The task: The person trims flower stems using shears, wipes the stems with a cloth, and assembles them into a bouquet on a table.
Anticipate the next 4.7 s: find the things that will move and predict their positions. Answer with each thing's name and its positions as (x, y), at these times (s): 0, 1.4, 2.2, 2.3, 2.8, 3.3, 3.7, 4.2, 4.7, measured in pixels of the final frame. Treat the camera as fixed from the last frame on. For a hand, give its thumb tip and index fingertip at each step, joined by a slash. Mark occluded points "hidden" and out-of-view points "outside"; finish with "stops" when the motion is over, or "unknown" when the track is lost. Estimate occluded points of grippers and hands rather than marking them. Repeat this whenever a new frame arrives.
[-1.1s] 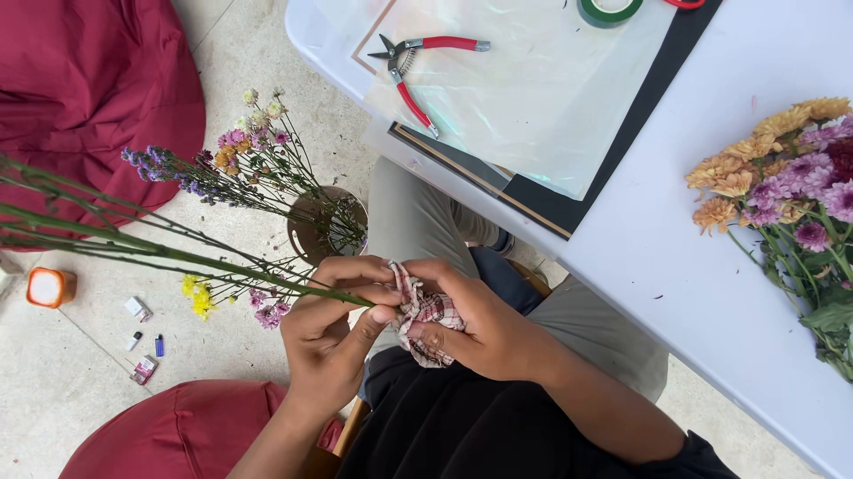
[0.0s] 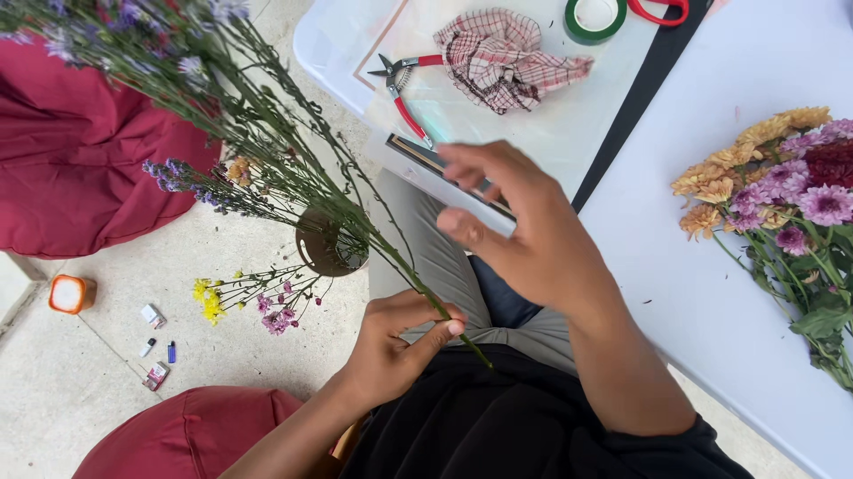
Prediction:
purple aster flower sprig: (227, 113) (664, 122) (763, 91) (762, 96) (745, 98) (761, 105) (733, 106) (734, 107) (757, 113)
mixed chrysanthemum bouquet: (797, 233) (787, 257) outside (832, 259) (843, 258) (840, 257) (812, 243) (822, 243) outside
left hand: (461, 324)/(466, 326) (725, 303)/(714, 293) (815, 346)/(835, 349) (814, 339)/(837, 344) (812, 344)/(826, 358) outside (833, 334)/outside (839, 336)/outside outside
right hand: (441, 219)/(446, 162) (801, 359)/(847, 375) (847, 403)/outside (825, 398)/outside outside outside outside outside outside

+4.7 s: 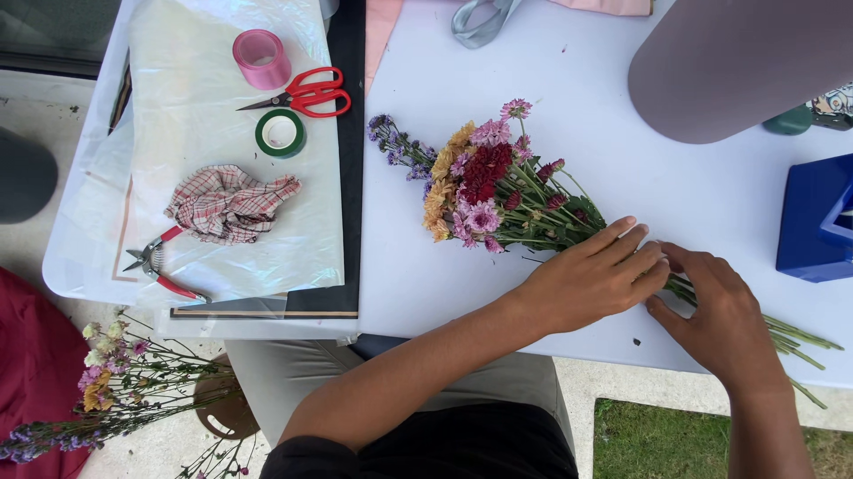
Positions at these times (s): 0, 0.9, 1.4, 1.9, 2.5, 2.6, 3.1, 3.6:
purple aster flower sprig: (409, 152) (409, 152) (443, 120) (433, 110) (396, 130) (392, 132) (393, 134) (408, 137)
mixed chrysanthemum bouquet: (540, 204) (540, 204) (554, 191) (538, 173) (505, 195) (502, 196) (505, 194) (514, 191)
left hand: (635, 268)/(655, 264) (499, 318)/(488, 300) (663, 295)/(657, 264) (624, 254)/(607, 231) (587, 259)/(591, 240) (582, 252)/(588, 243) (585, 250)/(591, 251) (597, 265)/(624, 245)
right hand: (654, 298)/(660, 246) (608, 287)/(631, 225) (639, 271)/(627, 253) (613, 259)/(616, 245) (614, 272)/(615, 258) (617, 275)/(619, 265) (619, 270)/(617, 279) (628, 273)/(634, 266)

